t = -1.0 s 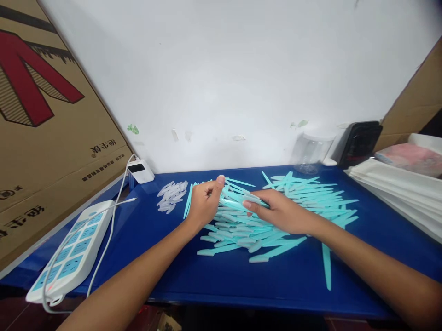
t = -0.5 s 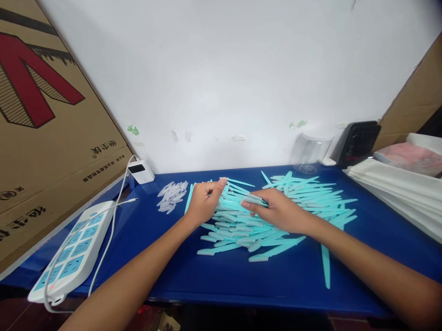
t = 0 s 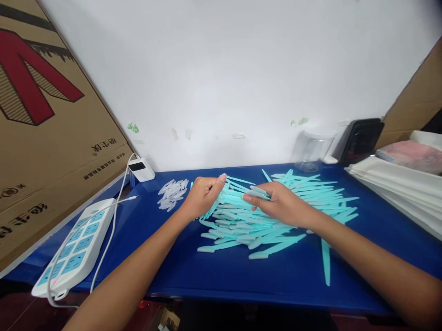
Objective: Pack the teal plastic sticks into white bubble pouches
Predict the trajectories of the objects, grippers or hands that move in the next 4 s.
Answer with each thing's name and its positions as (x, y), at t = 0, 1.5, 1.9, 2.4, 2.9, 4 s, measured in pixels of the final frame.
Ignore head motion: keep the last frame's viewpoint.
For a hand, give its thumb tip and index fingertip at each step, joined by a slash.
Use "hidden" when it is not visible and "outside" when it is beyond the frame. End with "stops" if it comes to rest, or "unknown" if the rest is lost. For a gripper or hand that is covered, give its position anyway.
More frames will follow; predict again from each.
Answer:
bunch of teal plastic sticks: (240, 193) (240, 182) (233, 181) (198, 183) hidden hidden
bunch of teal plastic sticks: hidden hidden hidden hidden (249, 191) (240, 193)
left hand: (227, 177)/(208, 191) (245, 191)/(243, 208) (243, 187)/(243, 198) (199, 183)/(192, 192) (218, 181)/(209, 183) (228, 181)/(219, 200)
right hand: (242, 199)/(256, 212) (251, 190)/(254, 199) (253, 206)/(240, 201) (259, 193)/(256, 196) (252, 199)/(248, 189) (242, 198)/(257, 208)

